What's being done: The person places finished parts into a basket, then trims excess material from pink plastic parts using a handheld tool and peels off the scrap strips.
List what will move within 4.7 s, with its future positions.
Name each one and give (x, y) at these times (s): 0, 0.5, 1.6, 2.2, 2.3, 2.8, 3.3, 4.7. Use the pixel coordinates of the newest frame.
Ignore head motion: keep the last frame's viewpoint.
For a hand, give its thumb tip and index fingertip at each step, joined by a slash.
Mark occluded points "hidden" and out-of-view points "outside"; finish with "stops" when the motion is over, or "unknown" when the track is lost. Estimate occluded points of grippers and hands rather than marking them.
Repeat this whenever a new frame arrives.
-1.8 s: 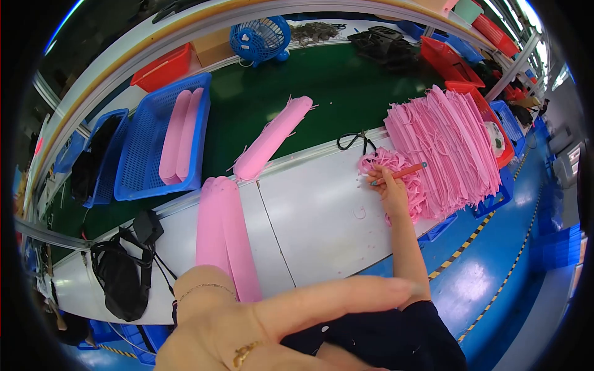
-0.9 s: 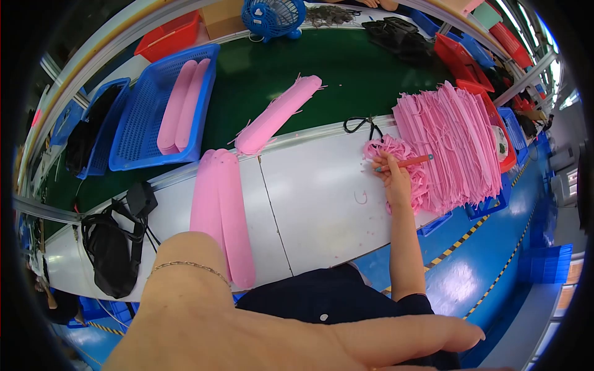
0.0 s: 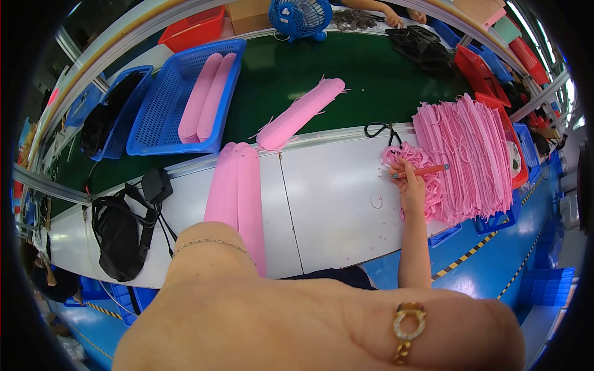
red-handled trimming knife: (422, 171) (425, 171) (422, 171) (453, 177) (443, 193) (444, 179) (446, 220) (431, 236)
left hand: (290, 130)/(435, 120) (347, 124)/(397, 135) (371, 183)/(385, 162) (363, 166)/(360, 177) (379, 181)/(369, 179) (373, 177)/(368, 179) (374, 168)/(374, 176) outside
right hand: (410, 164)/(398, 160) (411, 165)/(400, 161) (409, 164)/(397, 160) (436, 158)/(425, 144) (438, 164)/(423, 136) (435, 161)/(426, 149) (443, 195)/(441, 161) (421, 203)/(413, 183)

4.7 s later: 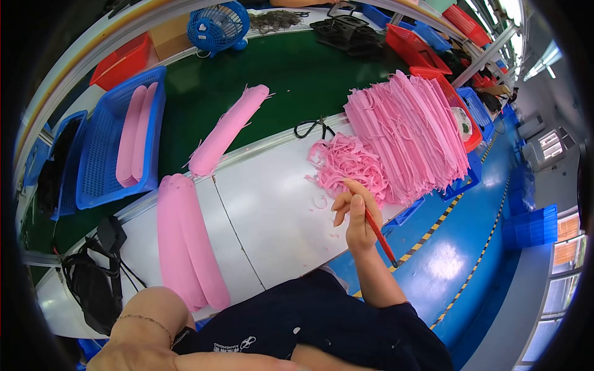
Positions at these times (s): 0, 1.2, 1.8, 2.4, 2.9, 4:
red-handled trimming knife: (377, 231) (367, 232) (365, 231) (365, 234) (367, 235) (387, 220)
left hand: outside (216, 164)/(268, 146) (273, 201)/(275, 170) (303, 370)/(334, 315) outside/(405, 293) (269, 166)/(311, 159)
right hand: (358, 199)/(345, 180) (342, 201)/(329, 187) (340, 202)/(328, 188) (341, 204)/(328, 190) (342, 205)/(329, 191) (385, 173)/(377, 150)

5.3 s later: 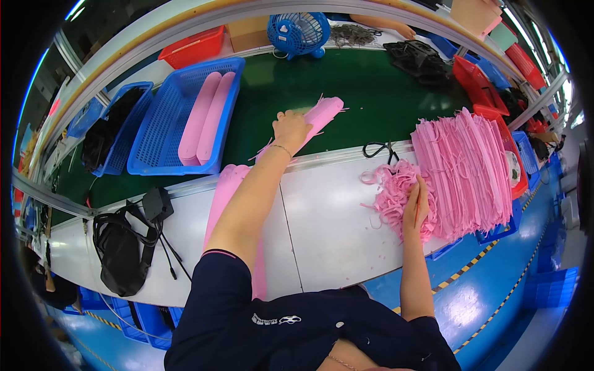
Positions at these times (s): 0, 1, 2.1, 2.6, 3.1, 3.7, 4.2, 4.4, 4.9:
red-handled trimming knife: (418, 206) (411, 197) (428, 228) (427, 225) (402, 247) (455, 208) (419, 218) (420, 219) (389, 251)
long pink plastic part: (302, 128) (351, 190) (336, 231) (335, 231) (328, 237) (323, 239) (328, 240) (329, 240) (320, 251)
left hand: (309, 125)/(300, 118) (351, 185)/(356, 160) (342, 235)/(349, 205) (338, 236)/(348, 207) (337, 236)/(347, 210) (333, 233)/(346, 214) (346, 243)/(353, 215) (346, 243)/(354, 217) (341, 247)/(351, 221)
right hand: (415, 186)/(417, 177) (387, 198)/(374, 203) (405, 210)/(409, 200) (403, 209)/(405, 198) (390, 209)/(389, 194) (440, 184)/(439, 173) (392, 201)/(388, 189) (393, 201)/(390, 190) (387, 213)/(384, 199)

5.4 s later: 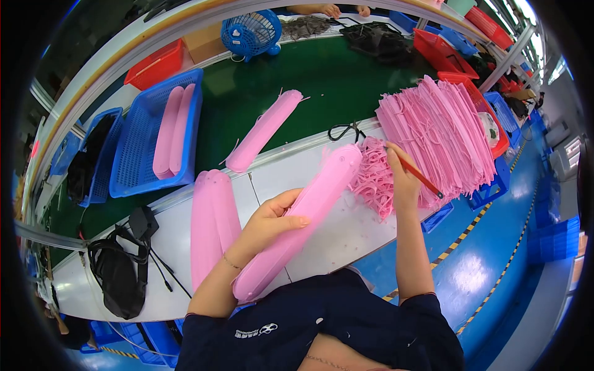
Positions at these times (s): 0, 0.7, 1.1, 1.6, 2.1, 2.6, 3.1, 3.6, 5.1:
red-handled trimming knife: (415, 172) (400, 182) (398, 185) (406, 201) (403, 177) (445, 212) (320, 215) (437, 141) (398, 174)
long pink plastic part: (303, 221) (315, 208) (315, 211) (316, 213) (323, 218) (147, 207) (202, 177) (254, 204) (236, 223)
pink scrap strip: hidden hidden hidden hidden hidden (318, 220) (314, 200) (327, 199) hidden
left hand: (309, 220)/(316, 193) (331, 225)/(313, 180) (330, 226)/(312, 182) (329, 228)/(312, 184) (329, 230)/(318, 187) (92, 204)/(94, 163) (155, 159)/(169, 118) (277, 183)/(240, 154) (266, 125)/(252, 116)
right hand: (397, 151)/(394, 146) (378, 171)/(365, 159) (377, 174)/(363, 163) (372, 182)/(368, 169) (369, 170)/(360, 165) (423, 202)/(422, 197) (307, 223)/(307, 218) (408, 148)/(409, 144) (382, 164)/(373, 157)

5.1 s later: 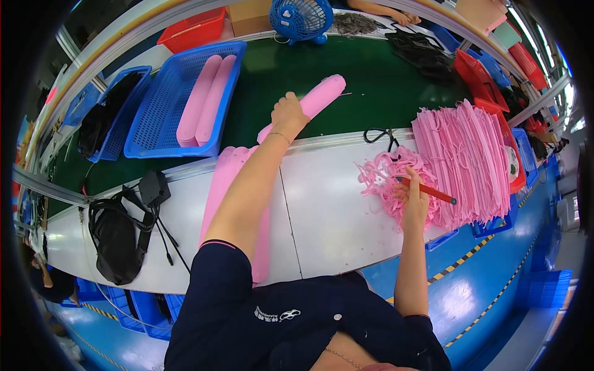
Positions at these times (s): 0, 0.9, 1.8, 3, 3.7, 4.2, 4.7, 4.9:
red-handled trimming knife: (427, 190) (435, 202) (414, 230) (420, 195) (390, 229) (406, 225) (431, 192) (436, 192)
long pink plastic part: (303, 109) (357, 209) (348, 217) (344, 222) (339, 230) (349, 227) (341, 216) (348, 213)
left hand: (305, 113)/(292, 100) (346, 229)/(353, 198) (333, 231)/(347, 204) (341, 236)/(350, 211) (342, 241)/(352, 216) (351, 236)/(359, 214) (336, 222)/(342, 196) (341, 224)/(346, 197)
right hand: (415, 177)/(406, 168) (416, 183)/(415, 171) (401, 191)/(402, 177) (394, 179)/(390, 168) (388, 192)/(388, 180) (396, 190)/(398, 177) (421, 175)/(423, 168) (423, 174)/(419, 164)

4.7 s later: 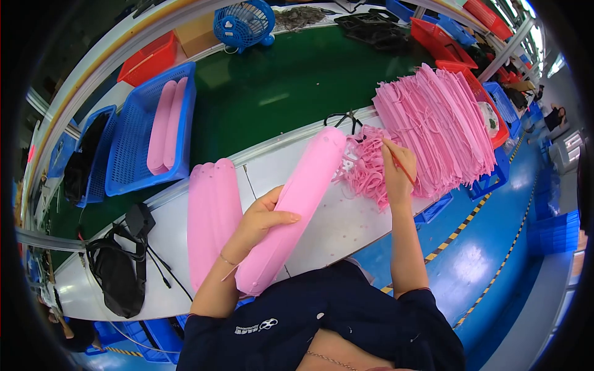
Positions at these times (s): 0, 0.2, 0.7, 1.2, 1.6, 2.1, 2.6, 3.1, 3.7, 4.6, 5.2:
red-handled trimming knife: (400, 165) (404, 163) (401, 165) (407, 177) (416, 171) (364, 196) (417, 178) (321, 182) (378, 170) (406, 150) (486, 166)
long pink plastic part: (294, 210) (299, 205) (314, 197) (316, 197) (320, 198) (163, 168) (142, 194) (174, 173) (239, 210) (236, 225) (236, 225)
pink scrap strip: hidden hidden hidden hidden hidden (276, 189) (307, 189) (304, 200) (329, 190) hidden hidden
left hand: (298, 216)/(302, 189) (302, 217)/(306, 189) (319, 222)/(304, 171) (321, 219)/(306, 173) (317, 218)/(309, 179) (207, 182)/(174, 130) (103, 196)/(108, 153) (145, 161)/(149, 121) (252, 195)/(218, 172) (255, 198)/(250, 174) (315, 193)/(314, 171)
right hand: (385, 149)/(387, 142) (385, 148)/(380, 139) (378, 149)/(367, 138) (375, 159)/(368, 148) (384, 149)/(381, 137) (341, 193)/(337, 189) (398, 166)/(395, 160) (302, 204)/(311, 201) (361, 168)/(347, 165) (388, 147)/(377, 147) (467, 163)/(481, 156)

